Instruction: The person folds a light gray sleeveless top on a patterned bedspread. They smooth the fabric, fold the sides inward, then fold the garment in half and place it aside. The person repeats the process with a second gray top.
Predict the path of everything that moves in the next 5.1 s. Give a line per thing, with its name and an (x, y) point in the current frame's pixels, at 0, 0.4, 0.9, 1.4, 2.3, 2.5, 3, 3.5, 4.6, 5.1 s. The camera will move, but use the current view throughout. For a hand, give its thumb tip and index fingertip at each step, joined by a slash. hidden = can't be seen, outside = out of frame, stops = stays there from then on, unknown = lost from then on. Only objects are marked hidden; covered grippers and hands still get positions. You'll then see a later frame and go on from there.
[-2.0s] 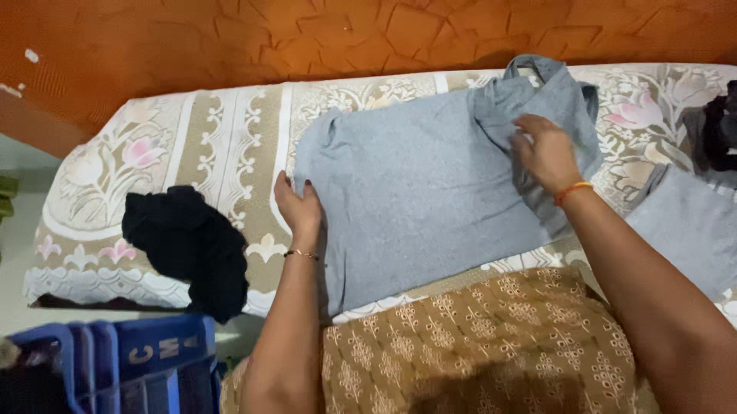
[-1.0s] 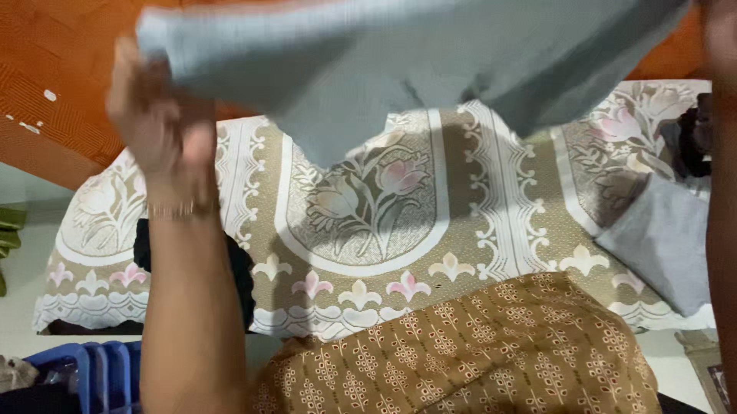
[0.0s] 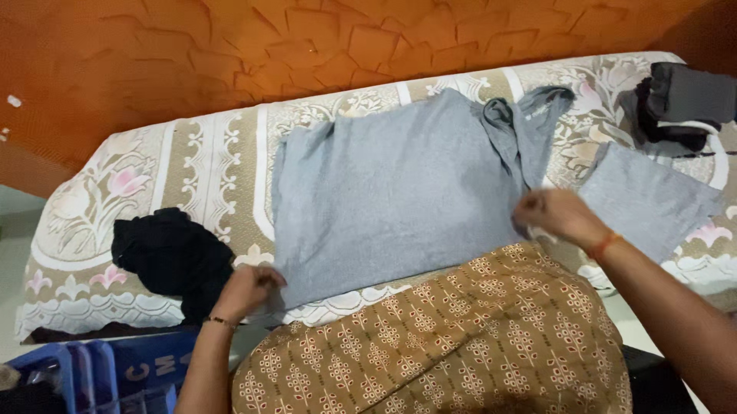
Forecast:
light gray sleeveless top: (415, 193) (409, 187) (418, 191) (414, 185) (422, 188) (417, 184) (418, 192) (418, 196) (417, 186) (408, 171)
left hand: (271, 283)/(282, 279) (328, 229)/(317, 201) (328, 233)/(316, 205) (326, 231)/(314, 202) (328, 229)/(318, 200) (328, 229)/(316, 200) (281, 185)/(277, 174) (305, 162)/(298, 166) (303, 234)/(283, 234) (295, 263)/(298, 242)
right hand: (517, 215)/(518, 215) (491, 147)/(499, 135) (613, 156)/(612, 158) (636, 137)/(641, 129) (651, 137)/(644, 130) (638, 169)/(629, 153) (438, 181)/(428, 160) (395, 220)/(392, 175) (367, 191)/(368, 182) (288, 148)/(288, 126)

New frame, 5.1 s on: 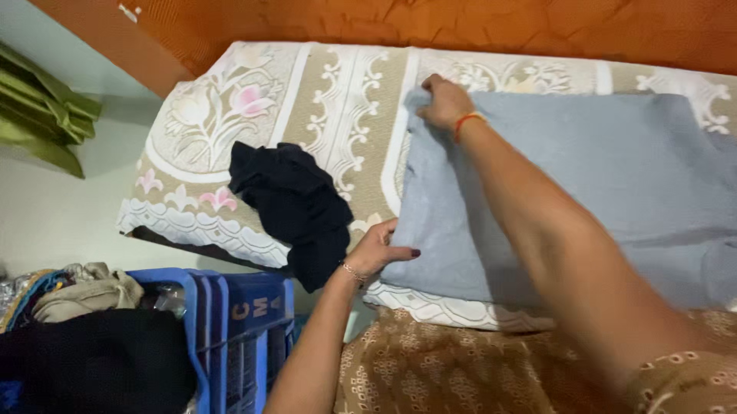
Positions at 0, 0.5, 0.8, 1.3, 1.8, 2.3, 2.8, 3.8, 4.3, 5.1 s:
light gray sleeveless top: (587, 190) (561, 195) (540, 203) (544, 207) (536, 193) (550, 192) (548, 210) (568, 195) stops
left hand: (414, 255)/(420, 230) (369, 259)/(358, 230) (439, 215)/(431, 173) (511, 235)/(513, 190) (557, 254)/(556, 209) (579, 268)/(569, 231) (610, 287)/(609, 281) (643, 317)/(644, 310) (624, 329)/(630, 319) (622, 327)/(626, 317)
right hand: (421, 107)/(428, 80) (402, 106)/(400, 73) (453, 217)/(459, 171) (564, 240)/(578, 187) (628, 226)/(648, 190) (698, 283)/(682, 262) (666, 296)/(665, 279) outside outside outside

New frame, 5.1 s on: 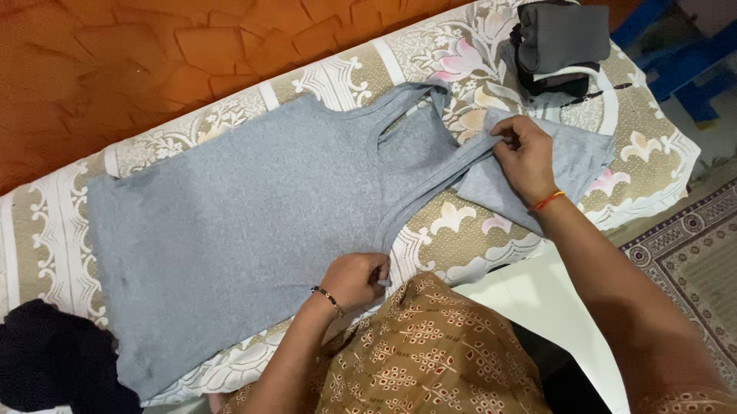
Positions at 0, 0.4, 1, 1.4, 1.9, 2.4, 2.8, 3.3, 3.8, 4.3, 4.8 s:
folded gray top: (544, 167) (544, 167) (544, 167) (544, 167) (544, 167) (544, 167) (544, 167) (544, 167) (544, 167) (544, 167) (524, 164)
left hand: (382, 287)/(378, 279) (381, 286)/(379, 278) (379, 291)/(380, 282) (380, 286)/(387, 282) (369, 237)/(366, 232) (387, 255)/(384, 253) (398, 240)/(389, 199) (400, 240)/(390, 202) (400, 242)/(390, 203) (399, 241)/(389, 201) (358, 258)/(358, 229)
right hand: (497, 144)/(496, 132) (494, 142)/(493, 129) (505, 142)/(493, 128) (505, 146)/(497, 134) (490, 148)/(488, 143) (505, 154)/(490, 145) (439, 96)/(437, 78) (448, 66)/(446, 71) (442, 54)/(437, 56) (472, 99)/(471, 83) (536, 149)/(568, 122)

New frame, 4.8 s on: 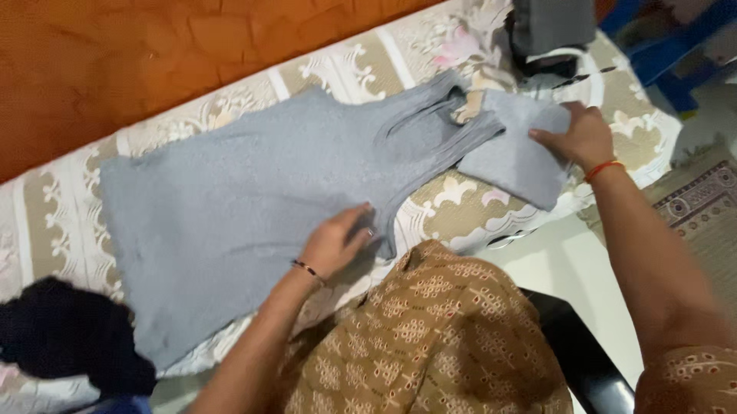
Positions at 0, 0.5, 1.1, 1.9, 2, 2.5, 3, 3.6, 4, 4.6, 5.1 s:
light gray sleeveless top: (286, 201) (282, 199) (275, 201) (275, 202) (278, 202) (271, 202) (274, 207) (273, 210) (273, 203) (281, 204) (274, 206)
folded gray top: (524, 147) (503, 163) (476, 185) stops
left hand: (363, 233)/(364, 206) (249, 302)/(249, 290) (246, 310)/(238, 308) (213, 345)/(216, 330) (218, 359)/(212, 358) (225, 391)/(220, 399) (212, 387)/(205, 390) (152, 354)/(149, 357) (245, 371)/(248, 373) (214, 361)/(229, 361) (140, 386)/(157, 375)
right hand: (536, 134)/(567, 108) (504, 154)/(511, 133) (325, 279)/(319, 264) (338, 291)/(332, 278) (337, 290)/(332, 276) (342, 283)/(338, 271) (345, 284)/(344, 269) (343, 287)/(341, 272) (340, 291)/(338, 275) stops

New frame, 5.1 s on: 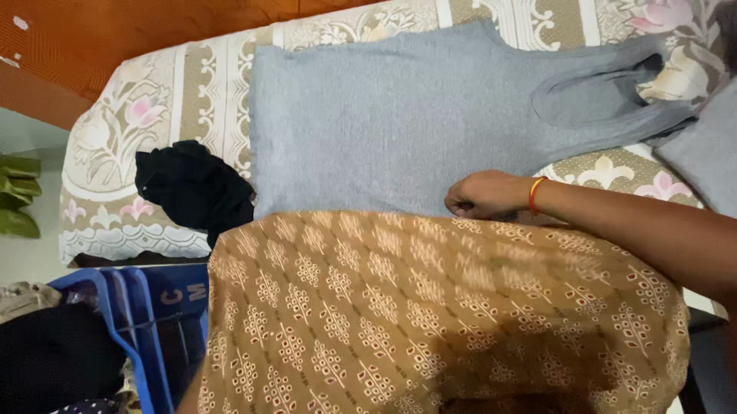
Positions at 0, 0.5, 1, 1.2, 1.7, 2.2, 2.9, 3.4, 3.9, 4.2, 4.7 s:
light gray sleeveless top: (432, 124) (432, 121) (436, 123) (418, 130) (429, 121) (425, 127) (424, 115) (432, 130) (446, 122) (424, 132) (360, 135)
left hand: (263, 248)/(274, 245) (267, 262)/(273, 259) (273, 288)/(274, 289) (274, 238)/(272, 234) (290, 225)/(294, 220) (352, 206)/(357, 176) (448, 200)/(452, 147) (448, 208)/(452, 153) (452, 213)/(458, 158) (406, 129)/(428, 122) (271, 126)/(290, 126)
right hand: (463, 222)/(467, 213) (464, 226)/(471, 211) (464, 226)/(473, 212) (457, 223)/(460, 213) (474, 213)/(466, 203) (428, 201)/(428, 178) (510, 106)/(537, 61) (592, 90)/(658, 56) (639, 59)/(638, 52) (562, 24)/(563, 15) (338, 119)/(341, 115)

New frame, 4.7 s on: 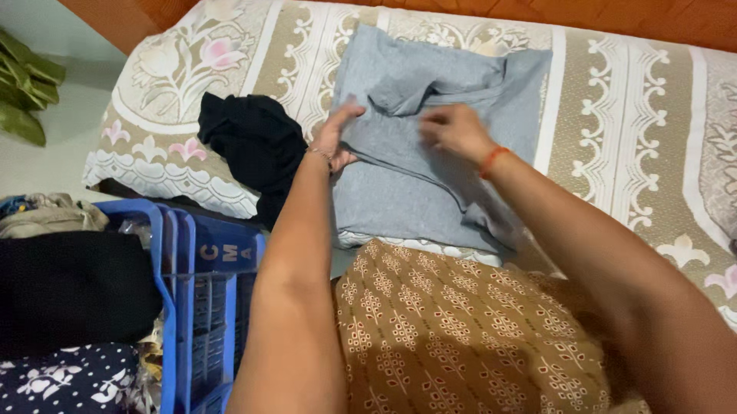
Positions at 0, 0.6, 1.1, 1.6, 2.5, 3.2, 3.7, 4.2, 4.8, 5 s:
left hand: (349, 105)/(363, 110) (387, 111)/(384, 94) (375, 58)/(373, 57) (364, 70)/(365, 55) (451, 126)/(456, 94) (454, 166)/(468, 127) (447, 161)/(442, 116) (418, 131)/(402, 100) stops
right hand: (424, 121)/(426, 116) (508, 141)/(507, 122) (505, 149)/(503, 125) (504, 148)/(501, 127) (477, 126)/(475, 93) (460, 97)/(468, 86) (449, 89)/(446, 81) (416, 93)/(426, 84) (417, 86)/(419, 81) (425, 69)/(424, 66)

